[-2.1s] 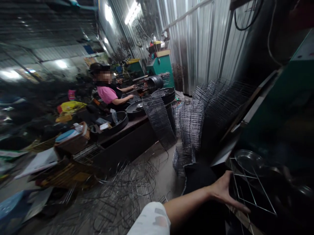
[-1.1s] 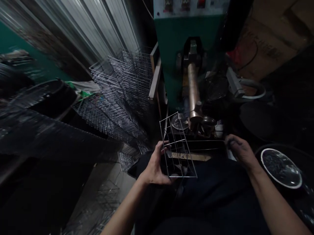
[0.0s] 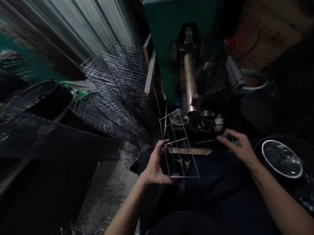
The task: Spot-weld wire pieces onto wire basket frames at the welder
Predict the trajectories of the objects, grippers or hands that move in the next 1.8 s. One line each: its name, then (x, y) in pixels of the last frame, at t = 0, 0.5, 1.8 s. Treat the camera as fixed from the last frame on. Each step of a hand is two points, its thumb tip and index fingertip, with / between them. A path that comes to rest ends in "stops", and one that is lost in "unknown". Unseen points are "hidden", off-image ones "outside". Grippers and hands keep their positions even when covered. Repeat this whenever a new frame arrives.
wire basket frame: (179, 146) (179, 141) (181, 132)
U-shaped wire piece: (202, 142) (199, 137) (196, 123)
left hand: (177, 179)/(165, 140) (178, 169)/(169, 137) (180, 152)/(174, 126)
right hand: (217, 137)/(225, 143) (210, 133)/(216, 137) (204, 120)/(210, 124)

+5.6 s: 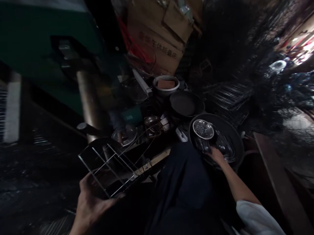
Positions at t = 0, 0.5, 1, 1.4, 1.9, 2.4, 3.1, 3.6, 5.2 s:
wire basket frame: (109, 170) (112, 169) (115, 169) (118, 169) (123, 173) (121, 165) (121, 163) (120, 161) (118, 171)
U-shaped wire piece: (147, 145) (146, 147) (144, 149) (142, 150) (143, 149) (140, 148) (140, 145) (139, 145) hidden
U-shaped wire piece: hidden hidden (220, 128) (138, 136) (137, 143) (137, 142) (138, 141) (137, 139) (130, 147)
right hand: (208, 150)/(209, 147) (215, 153)/(215, 151) (232, 126)/(237, 130) (156, 123)/(168, 124) (148, 131)/(158, 132) (147, 127)/(158, 127) (147, 126)/(157, 127) (146, 126)/(157, 126) (137, 138)/(147, 139)

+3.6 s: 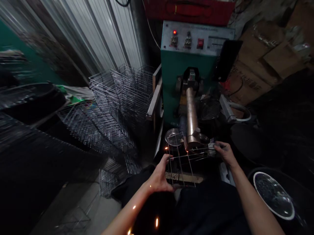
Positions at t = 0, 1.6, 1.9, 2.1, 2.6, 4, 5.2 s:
wire basket frame: (181, 161) (177, 167) (179, 166) (180, 164) (181, 165) (180, 160) (179, 157)
left hand: (176, 189)/(172, 156) (173, 193)/(168, 163) (175, 191)/(170, 161) (175, 190)/(169, 158) (176, 188)/(171, 159) (177, 185)/(173, 158) (178, 182)/(173, 158)
right hand: (213, 145)/(220, 151) (205, 152)/(208, 158) (204, 150)/(208, 155) (203, 148)/(208, 153) unknown

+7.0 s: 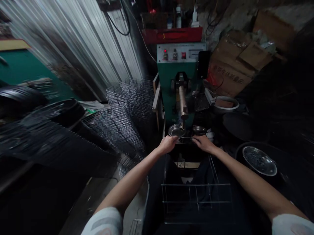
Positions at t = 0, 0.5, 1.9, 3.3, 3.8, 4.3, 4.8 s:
wire basket frame: (196, 201) (196, 199) (197, 191) (169, 186) (175, 160) (172, 154) (172, 149)
U-shaped wire piece: (185, 138) (185, 137) (183, 132) hidden hidden hidden hidden
left hand: (177, 139)/(179, 139) (177, 139)/(178, 140) (175, 131)/(177, 134) (165, 187)/(164, 171) (181, 179)/(171, 155) (175, 170)/(167, 152) (173, 167)/(166, 148)
right hand: (192, 139)/(190, 141) (193, 140)/(190, 139) (190, 132)/(188, 132) (214, 149)/(209, 147) (244, 154)/(247, 157) unknown

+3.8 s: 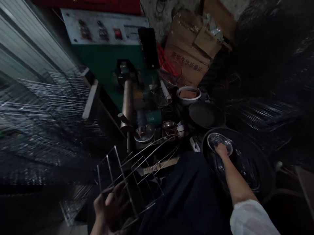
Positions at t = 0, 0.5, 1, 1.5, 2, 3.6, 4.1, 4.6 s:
wire basket frame: (129, 189) (128, 178) (125, 173) (118, 171) (115, 167) (113, 161) (88, 174) (79, 164)
small metal piece: hidden hidden (153, 147) (146, 146) (140, 144) hidden hidden hidden
left hand: (136, 219)/(123, 182) (134, 200)/(119, 178) (130, 198)/(116, 174) (122, 194)/(112, 171) (118, 190)/(109, 168) (119, 184)/(110, 164) (94, 209)/(80, 176) (86, 197)/(67, 168)

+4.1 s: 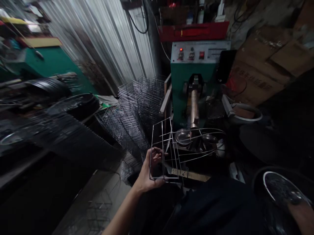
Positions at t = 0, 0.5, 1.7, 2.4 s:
wire basket frame: (165, 151) (164, 142) (160, 129) (161, 126)
small metal piece: hidden (210, 158) (191, 143) (197, 138)
left hand: (167, 178)/(160, 150) (165, 166)/(158, 141) (162, 149)/(156, 127) (162, 142)/(156, 123)
right hand: (283, 194)/(301, 202) (214, 164)/(210, 159) (198, 149)/(189, 144) (204, 146)/(195, 142)

